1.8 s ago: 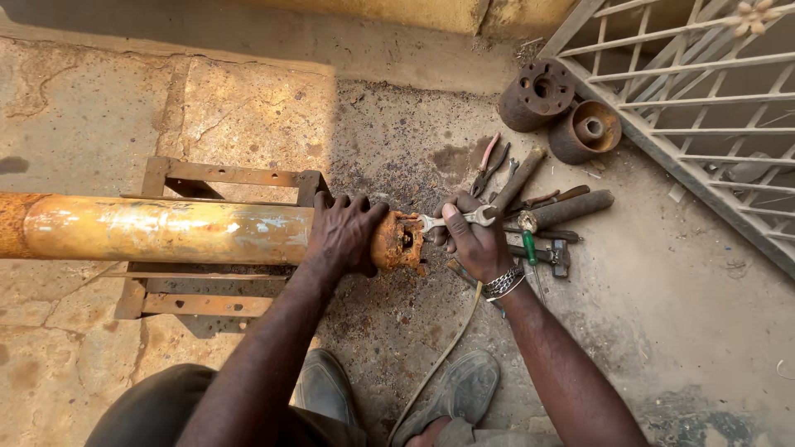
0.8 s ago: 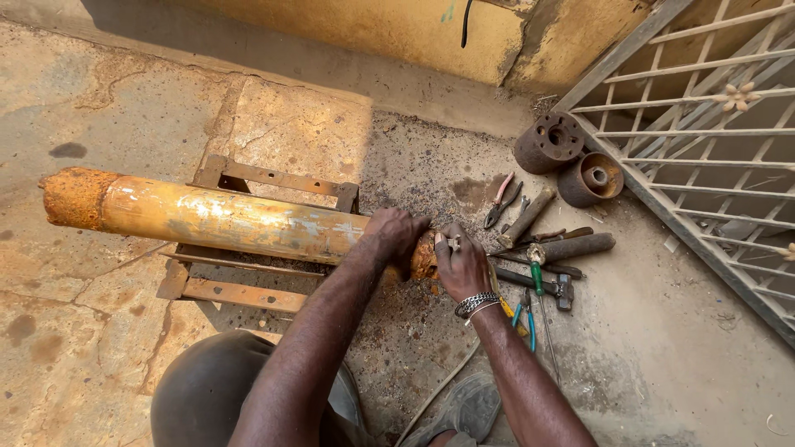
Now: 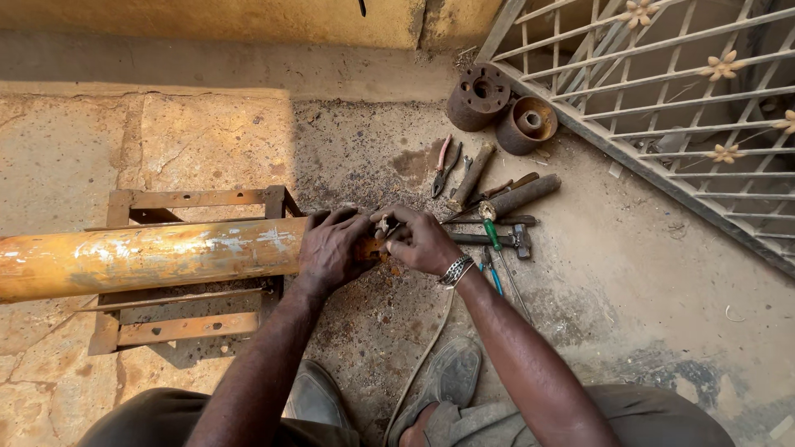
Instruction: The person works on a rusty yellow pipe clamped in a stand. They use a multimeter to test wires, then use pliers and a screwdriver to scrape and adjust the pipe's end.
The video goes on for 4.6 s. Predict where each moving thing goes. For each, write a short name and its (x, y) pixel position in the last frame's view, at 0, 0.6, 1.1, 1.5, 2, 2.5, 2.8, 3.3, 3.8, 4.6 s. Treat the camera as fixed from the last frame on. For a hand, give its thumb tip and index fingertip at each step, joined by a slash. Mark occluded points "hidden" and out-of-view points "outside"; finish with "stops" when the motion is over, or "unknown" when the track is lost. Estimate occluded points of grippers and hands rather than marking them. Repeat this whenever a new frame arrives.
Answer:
silver open-ended wrench: (386, 227) (379, 247) (381, 244) (382, 242) (385, 247) (388, 252) (389, 256) (382, 244) (428, 224) (386, 207)
pliers with one red and one dark handle: (445, 166) (445, 166) (428, 174) (420, 151) (424, 112) (377, 225) (411, 180) (422, 296) (381, 298) (381, 298)
left hand: (381, 266)/(379, 213) (370, 273)/(366, 228) (361, 247)/(363, 237) (371, 271)/(370, 225) (371, 269)/(374, 224) (373, 263)/(377, 225) (371, 268)/(376, 229) (377, 271)/(378, 222) (352, 282)/(354, 213) (352, 280)/(347, 216)
right hand: (395, 244)/(381, 222) (445, 175)/(430, 164) (433, 177)/(421, 170) (435, 181)/(429, 163) (428, 154)/(431, 126) (414, 232)/(390, 187) (420, 240)/(392, 192) (428, 325)/(424, 292) (425, 208)/(417, 217) (378, 195)/(387, 219)

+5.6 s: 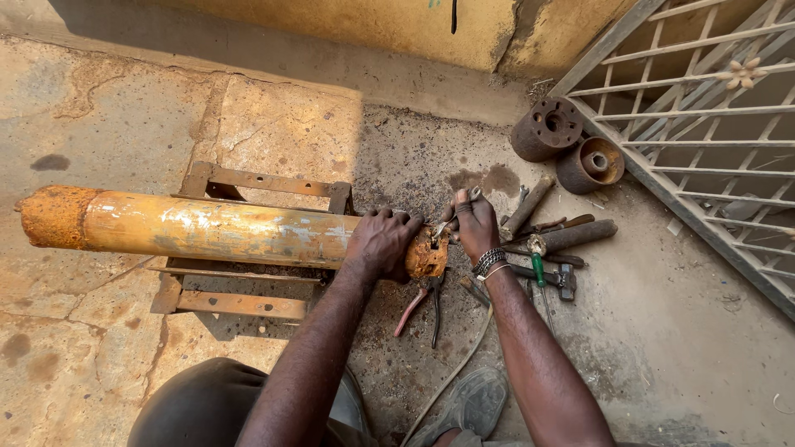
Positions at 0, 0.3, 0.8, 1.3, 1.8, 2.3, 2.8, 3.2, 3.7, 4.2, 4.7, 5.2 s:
silver open-ended wrench: (456, 214) (444, 242) (452, 219) (449, 224) (446, 240) (446, 259) (472, 233) (468, 245) (457, 221) (439, 260) (444, 241) (427, 275)
right hand: (461, 191)/(453, 210) (433, 237)/(433, 239) (449, 208)/(439, 224) (445, 213)/(438, 226) (441, 233)/(436, 241) (447, 245)/(441, 246) (468, 219)/(455, 225) (469, 229)/(457, 234) (457, 210)/(446, 228) (446, 266)/(437, 256) (438, 237)/(436, 238) (422, 261)/(427, 263)

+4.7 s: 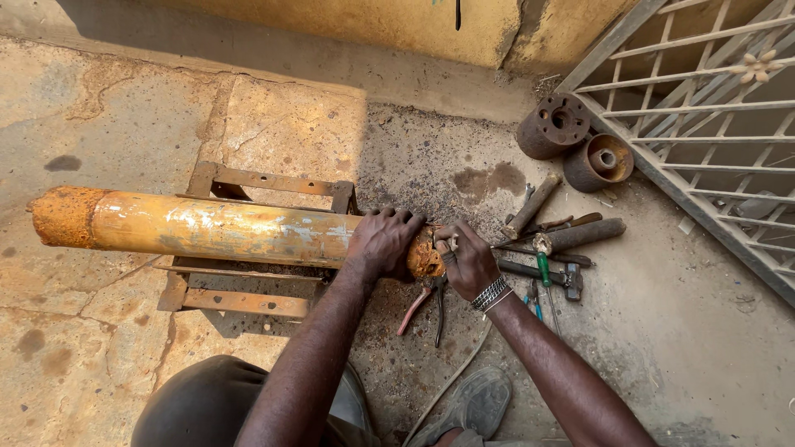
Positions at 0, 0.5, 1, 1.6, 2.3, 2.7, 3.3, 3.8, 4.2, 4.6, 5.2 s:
silver open-ended wrench: (447, 242) (429, 276) (447, 217) (451, 218) (436, 257) (444, 217) (441, 233) (445, 220) (444, 219) (456, 219) (449, 232)
right hand: (441, 238)/(439, 239) (425, 262)/(430, 264) (433, 216)/(436, 229) (443, 210)/(439, 226) (429, 252)/(428, 250) (438, 205)/(437, 221) (436, 222)/(438, 231) (438, 209)/(436, 223) (441, 207)/(438, 223) (451, 215)/(444, 225) (449, 220)/(445, 227)

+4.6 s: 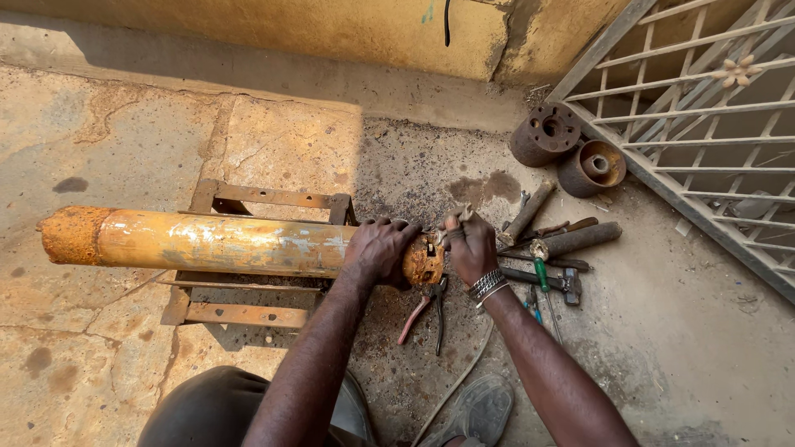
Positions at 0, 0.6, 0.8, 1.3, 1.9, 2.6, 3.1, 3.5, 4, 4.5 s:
silver open-ended wrench: (453, 226) (447, 239) (449, 218) (447, 240) (453, 229) (445, 265) (444, 234) (455, 223) (456, 249) (449, 220)
right hand: (448, 222)/(442, 232) (447, 228)/(443, 235) (448, 208)/(444, 221) (434, 236)/(434, 242) (450, 217)/(444, 226) (442, 270)/(436, 263) (439, 226)/(439, 236) (452, 211)/(445, 222) (457, 243)/(452, 249) (448, 211)/(448, 232)

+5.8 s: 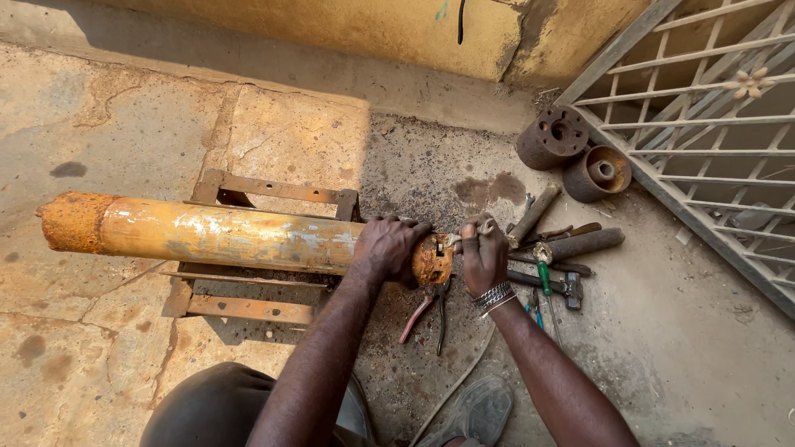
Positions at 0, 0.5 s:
silver open-ended wrench: (468, 235) (456, 267)
right hand: (470, 222)/(462, 229) (455, 265)/(452, 262)

